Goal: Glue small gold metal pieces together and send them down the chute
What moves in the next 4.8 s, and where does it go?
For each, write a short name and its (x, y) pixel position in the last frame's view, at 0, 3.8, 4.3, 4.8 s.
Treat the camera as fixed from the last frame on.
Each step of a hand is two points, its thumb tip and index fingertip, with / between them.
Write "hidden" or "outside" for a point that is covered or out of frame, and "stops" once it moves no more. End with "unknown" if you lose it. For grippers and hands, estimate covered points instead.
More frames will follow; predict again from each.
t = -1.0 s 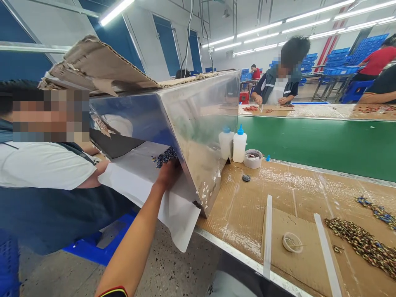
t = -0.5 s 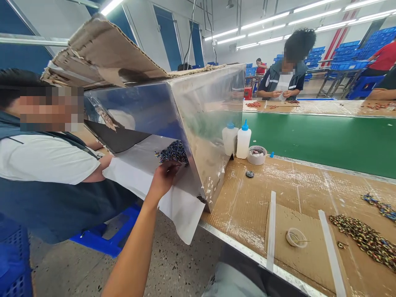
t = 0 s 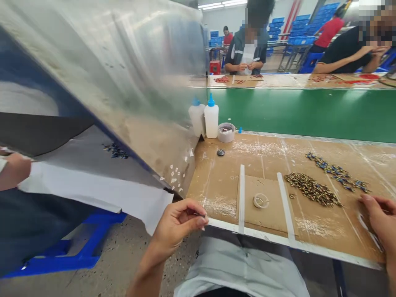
small blue and gold piece: (206, 218) (247, 207) (252, 209) (252, 209)
left hand: (206, 220)/(204, 219) (247, 209)/(247, 209) (253, 212)/(253, 212) (253, 212)/(252, 213)

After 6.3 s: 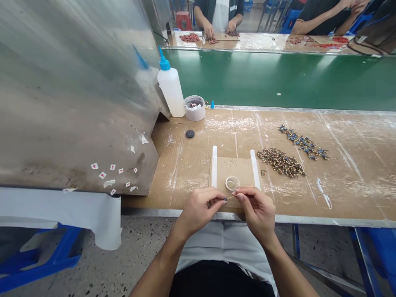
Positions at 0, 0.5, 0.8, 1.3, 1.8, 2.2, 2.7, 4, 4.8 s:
thin wooden glue stick: (231, 196) (231, 199) (232, 199) (237, 183) stops
small gold metal piece: (264, 172) (264, 172) (264, 172) (264, 172) (264, 172) (261, 170) (246, 197) (226, 206) (228, 206)
left hand: (224, 202)/(227, 203) (224, 202)/(228, 204) (224, 202)/(228, 204) (223, 201)/(225, 203) (222, 201)/(221, 204) (221, 202)/(222, 205) (220, 202)/(223, 204) (220, 206)/(221, 213) (223, 206)/(223, 211)
right hand: (240, 196)/(236, 194) (239, 198)/(235, 198) (239, 198)/(235, 199) (248, 184)/(243, 184) (270, 173)/(266, 170) (263, 170)/(262, 173) (249, 200)/(250, 200) (229, 207)/(234, 215) (232, 208)/(229, 205)

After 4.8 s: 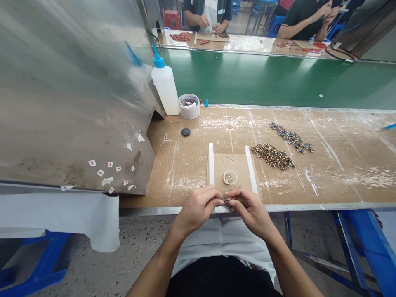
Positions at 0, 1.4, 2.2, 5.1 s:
left hand: (221, 200)/(222, 205) (224, 203)/(224, 210) (223, 205)/(224, 209) (136, 249)/(144, 253)
right hand: (231, 201)/(228, 199) (230, 203)/(235, 211) (230, 203)/(230, 206) (304, 152)/(301, 154)

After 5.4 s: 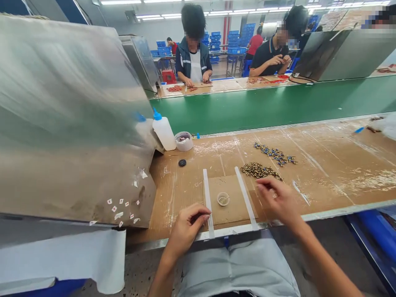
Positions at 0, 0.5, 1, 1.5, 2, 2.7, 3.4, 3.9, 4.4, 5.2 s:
thin wooden glue stick: (225, 200) (224, 198) (224, 195) (227, 210) (225, 211) (224, 213) (227, 198) stops
small blue and gold piece: (209, 214) (216, 216) (219, 217) (221, 216) (220, 216) (220, 216) (218, 216) stops
left hand: (209, 215)/(212, 218) (215, 218)/(217, 220) (218, 217)/(221, 220) (220, 217)/(224, 219) (220, 217)/(222, 220) (220, 217)/(223, 221) (217, 217)/(220, 219) (215, 217)/(218, 220) stops
right hand: (259, 186)/(256, 184) (228, 197)/(226, 199) (229, 193)/(227, 197) (235, 207)/(232, 206) (232, 209)/(230, 208) (230, 211)/(227, 212) (232, 198)/(229, 199) (263, 184)/(261, 184) (256, 179)/(258, 179) (264, 176)/(260, 177)

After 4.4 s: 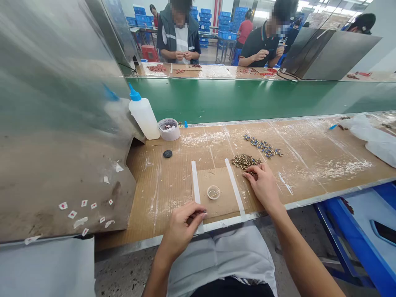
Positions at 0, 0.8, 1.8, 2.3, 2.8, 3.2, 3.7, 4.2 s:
small blue and gold piece: (205, 213) (205, 212) (209, 213) (209, 215) (207, 218) (207, 217) (210, 214) (211, 220)
small gold metal piece: hidden hidden (214, 210) (212, 213) (210, 217) (210, 215) (213, 212) (213, 217)
left hand: (204, 214)/(206, 215) (204, 214)/(206, 216) (208, 216)/(211, 219) (206, 215)/(210, 221) (204, 218)/(206, 226) (204, 217)/(207, 224) (207, 216)/(211, 223) (209, 220)/(207, 231)
right hand: (246, 172)/(247, 171) (253, 169)/(249, 169) (217, 212)/(217, 213) (214, 215)/(216, 218) (213, 218)/(218, 225) (211, 217)/(214, 223) (216, 215)/(218, 218) (215, 217)/(222, 225)

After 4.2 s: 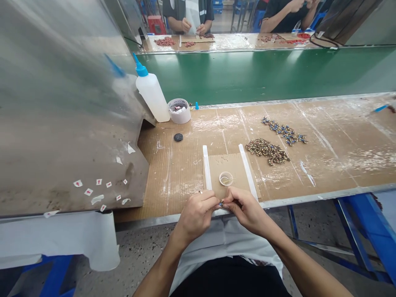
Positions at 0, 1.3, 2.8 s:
left hand: (218, 204)/(216, 214) (221, 211)/(216, 218) (217, 204)/(216, 215)
right hand: (225, 202)/(232, 210) (226, 207)/(221, 206) (224, 203)/(229, 210)

